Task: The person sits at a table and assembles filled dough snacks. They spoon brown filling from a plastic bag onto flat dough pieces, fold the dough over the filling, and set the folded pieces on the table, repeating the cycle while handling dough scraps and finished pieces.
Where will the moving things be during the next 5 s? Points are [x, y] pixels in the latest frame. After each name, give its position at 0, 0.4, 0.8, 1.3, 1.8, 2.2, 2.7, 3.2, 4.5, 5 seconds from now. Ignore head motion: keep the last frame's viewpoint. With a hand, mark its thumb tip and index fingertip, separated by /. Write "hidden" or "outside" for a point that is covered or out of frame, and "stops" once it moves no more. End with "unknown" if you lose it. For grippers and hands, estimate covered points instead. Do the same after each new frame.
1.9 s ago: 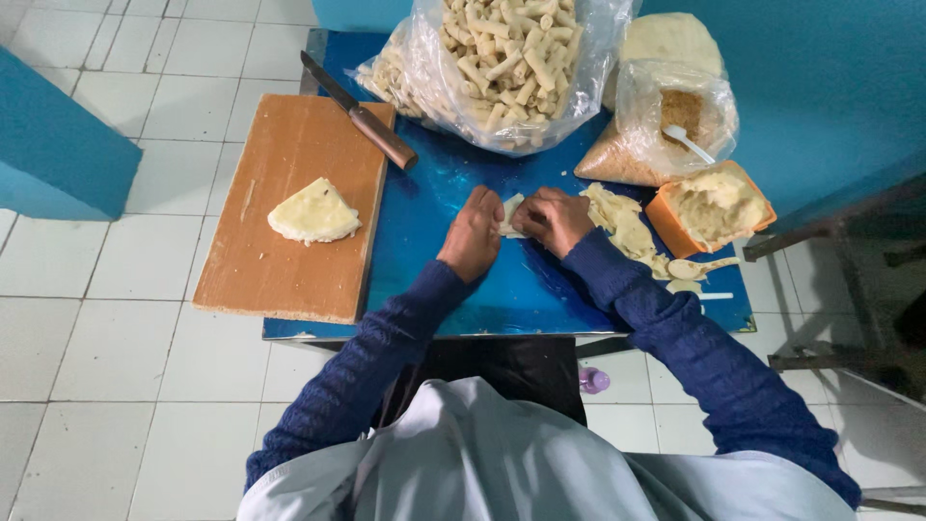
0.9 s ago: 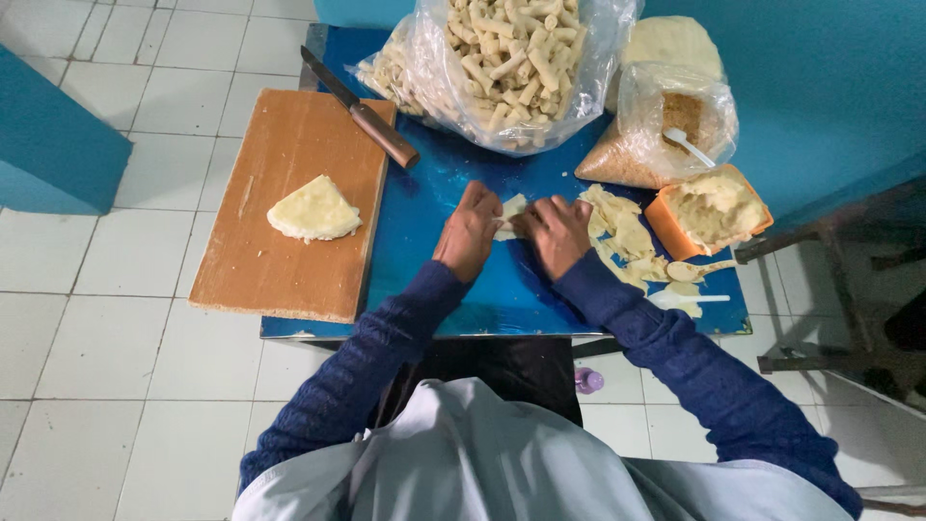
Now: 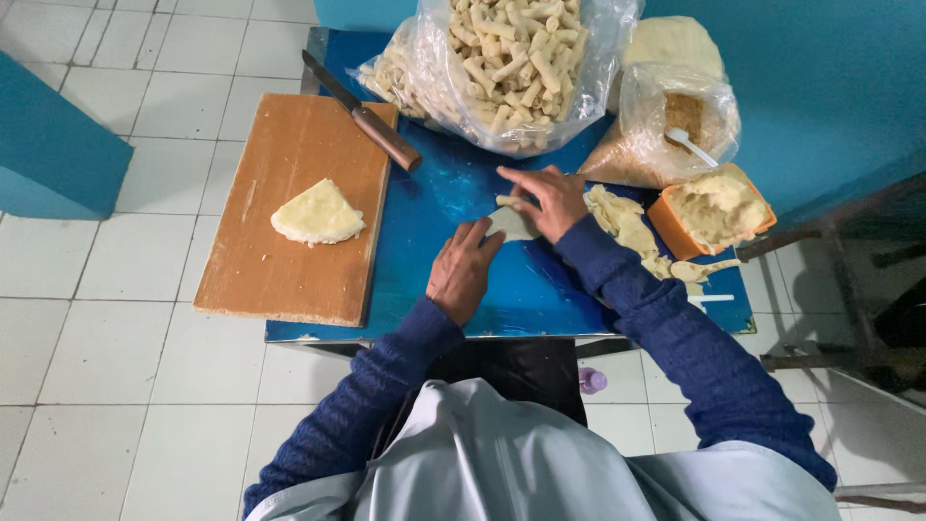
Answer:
small rolled dough snack: [511, 201] [585, 141] hidden hidden hidden hidden hidden hidden hidden hidden
thin dough wrapper for a filled roll: [512, 223] [512, 223] [525, 219] [523, 268] stops
small torn dough scrap: hidden hidden hidden hidden [555, 226] [518, 285] stops
white plastic filling spoon: [692, 146] [692, 146] [692, 146] [692, 146] [692, 146] [692, 146] [683, 142] [677, 127] [553, 278] [550, 282]
left hand: [482, 259]/[501, 234] [492, 224]/[478, 209] [496, 208]/[493, 208] [486, 263]/[480, 249] [477, 261]/[470, 242] [503, 278]/[484, 238] [495, 276]/[481, 236] [489, 276]/[480, 239] [494, 269]/[489, 234] [497, 267]/[496, 232]
right hand: [502, 200]/[490, 158] [602, 148]/[588, 118] [644, 236]/[638, 232] [633, 246]/[635, 237] [578, 245]/[572, 240] [544, 303]/[526, 285] [690, 142]/[700, 141] [680, 122]/[676, 125] [588, 293]/[577, 284] [588, 300]/[575, 282]

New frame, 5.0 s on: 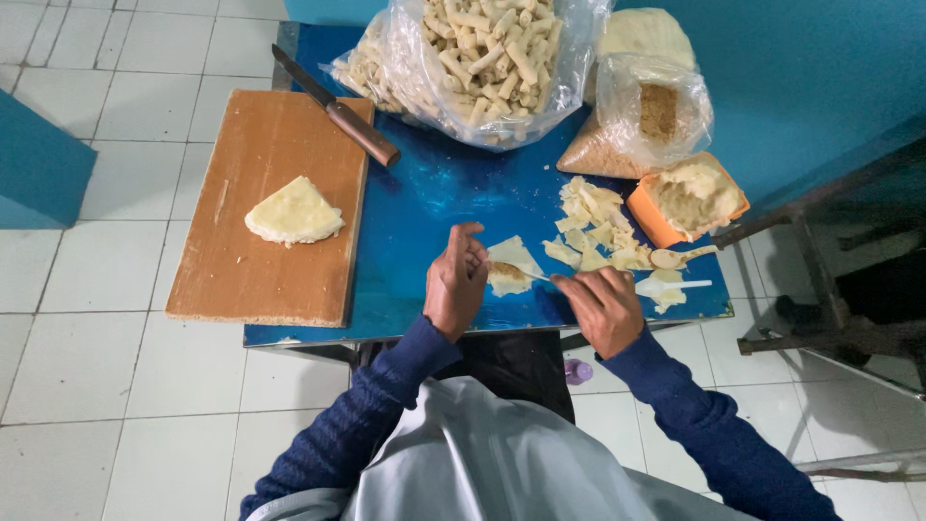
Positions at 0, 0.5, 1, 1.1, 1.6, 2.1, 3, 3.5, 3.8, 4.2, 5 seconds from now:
white plastic filling spoon: [534, 275] [631, 202] [662, 137] stops
left hand: [481, 262]/[478, 227] [491, 266]/[492, 230] [499, 285]/[492, 240] [496, 291]/[493, 246] [502, 300]/[503, 253] [503, 308]/[506, 264] [492, 289]/[499, 265] [502, 246]/[500, 247] [498, 264]/[498, 251] [503, 264]/[502, 256] [503, 255]/[509, 242]
right hand: [571, 291]/[558, 274] [672, 237]/[666, 228] [559, 279]/[559, 266] [546, 284]/[548, 274] [537, 280]/[532, 262] [532, 278]/[530, 271] [514, 284]/[520, 265] [520, 265]/[517, 258] [512, 268]/[518, 260] [514, 269]/[523, 257] [533, 258]/[528, 240]

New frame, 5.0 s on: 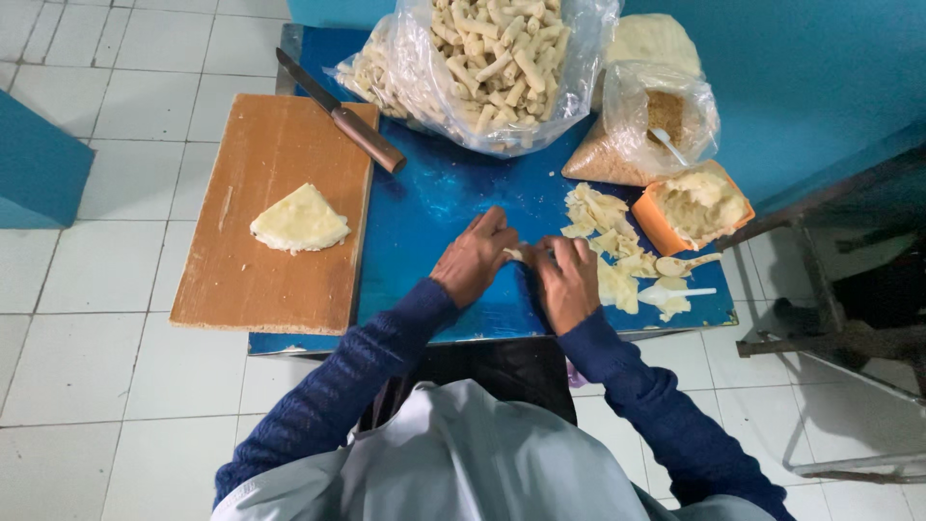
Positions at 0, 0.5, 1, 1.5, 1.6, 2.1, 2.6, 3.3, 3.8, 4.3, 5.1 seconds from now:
thin dough wrapper for a filled roll: [515, 255] [513, 239] [494, 176] [513, 132] hidden hidden hidden hidden hidden hidden hidden
thick wedge-shaped stack of dough wrappers: [299, 221] [299, 221] [303, 218] [313, 225] [318, 228] [407, 225] [416, 243] [297, 232] stops
thin stack of dough wrappers: hidden hidden hidden hidden hidden hidden [446, 229] [470, 215] [458, 246] [465, 257] [465, 262]
left hand: [506, 260]/[512, 247] [466, 231]/[466, 211] [280, 216]/[242, 197] [313, 233]/[271, 219] [319, 232]/[276, 214] [366, 225]/[393, 212] [421, 245]/[405, 221] [424, 258]/[402, 237] [457, 262]/[458, 257] [469, 271]/[463, 260] [468, 272]/[461, 262]
right hand: [536, 263]/[531, 245] [527, 250]/[522, 231] [498, 174]/[492, 167] [537, 133]/[518, 127] [548, 101]/[531, 81] [427, 250]/[424, 220] [466, 226]/[457, 226] [493, 225]/[489, 222] [475, 265]/[482, 252] [483, 270]/[482, 268] [478, 274]/[479, 270]

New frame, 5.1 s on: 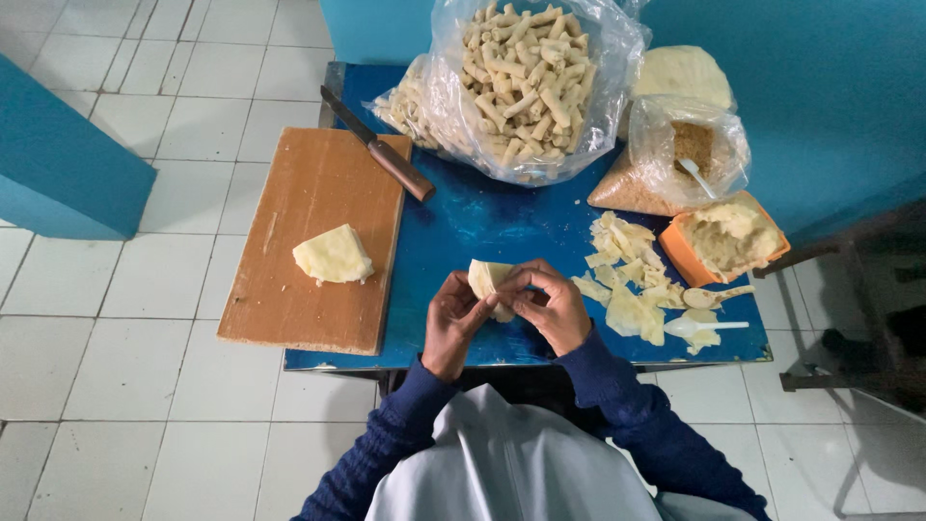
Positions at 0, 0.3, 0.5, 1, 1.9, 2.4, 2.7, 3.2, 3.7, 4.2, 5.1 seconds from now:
thin stack of dough wrappers: [491, 285] [490, 288] [490, 288] [459, 292] [497, 295] [527, 308] [527, 308] [495, 271] [483, 288] [479, 283] [493, 280]
single translucent dough wrapper: hidden hidden [510, 288] [548, 265] [521, 243] [534, 233] stops
single translucent dough wrapper: hidden hidden hidden hidden hidden hidden hidden hidden [565, 230] [530, 244] [534, 244]
left hand: [492, 295]/[487, 285] [489, 294]/[487, 287] [478, 292]/[480, 284] [436, 289]/[443, 268] [486, 295]/[495, 271] [519, 293]/[521, 265] [521, 293]/[524, 261] [491, 280]/[489, 281] [461, 279]/[467, 278] [446, 278]/[460, 275] [471, 280]/[475, 281]
right hand: [503, 297]/[504, 293] [515, 291]/[511, 294] [532, 275]/[522, 277] [574, 253]/[563, 246] [528, 232]/[532, 228] [541, 196]/[545, 195] [619, 211]/[623, 210] [502, 300]/[516, 284] [572, 224]/[569, 219] [544, 266]/[527, 255] [531, 264]/[528, 266]

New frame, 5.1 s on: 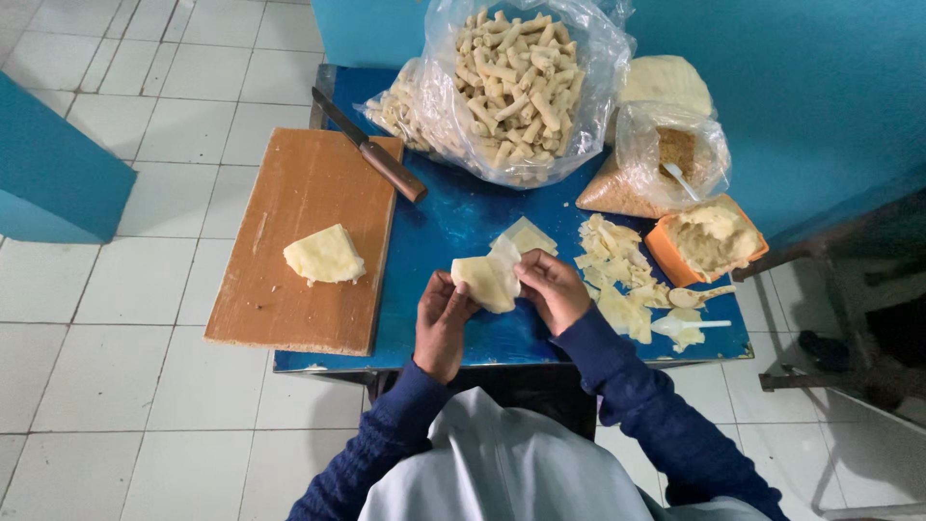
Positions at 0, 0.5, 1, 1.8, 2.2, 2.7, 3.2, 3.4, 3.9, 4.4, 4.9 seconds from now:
thin stack of dough wrappers: [483, 282] [458, 278] [475, 277] [483, 289] [486, 289] [489, 289] [477, 286] [458, 279] [456, 275] [484, 277] [484, 287]
single translucent dough wrapper: [505, 260] [516, 257] [516, 265] [524, 260] stops
single translucent dough wrapper: hidden hidden hidden hidden hidden hidden [523, 271] [578, 231] [520, 275] stops
left hand: [462, 282]/[466, 283] [428, 282]/[433, 282] [452, 282]/[456, 285] [483, 293]/[477, 286] [484, 293]/[478, 285] [483, 294]/[482, 288] [459, 286]/[463, 280] [438, 283]/[439, 274] [438, 280]/[438, 273] [478, 289]/[479, 282] [466, 285]/[465, 285]
right hand: [521, 266]/[517, 269] [537, 254]/[534, 248] [523, 282]/[522, 263] [501, 295]/[497, 293] [502, 298]/[499, 296] [507, 296]/[501, 296] [558, 267]/[549, 265] [587, 238]/[585, 235] [531, 295]/[524, 280] [497, 295]/[504, 283] [548, 267]/[546, 268]

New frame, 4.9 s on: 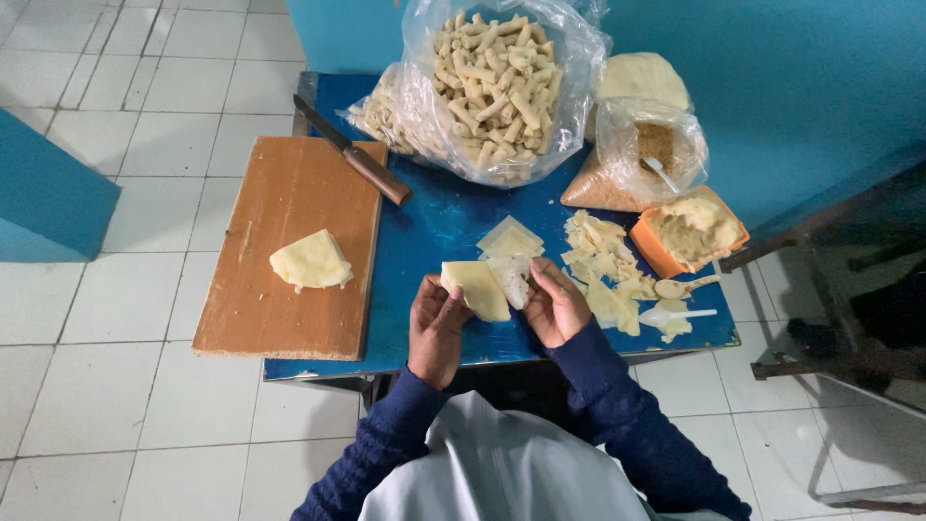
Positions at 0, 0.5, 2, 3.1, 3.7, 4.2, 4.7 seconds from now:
thin stack of dough wrappers: [475, 288] [456, 283] [454, 283] [472, 289] [438, 276] [474, 278] [476, 282]
single translucent dough wrapper: [511, 279] [567, 245] [510, 286] [510, 286] [510, 286] hidden hidden
left hand: [456, 286]/[455, 286] [433, 287]/[429, 286] [437, 288]/[435, 287] [448, 289]/[455, 286] [409, 281]/[416, 277] [460, 287]/[462, 285] [472, 291]/[467, 291]
right hand: [537, 266]/[535, 266] [585, 246]/[586, 243] [536, 280]/[549, 280] [547, 272]/[542, 271] [520, 312]/[516, 299] [490, 304]/[498, 280] [492, 294]/[496, 284]

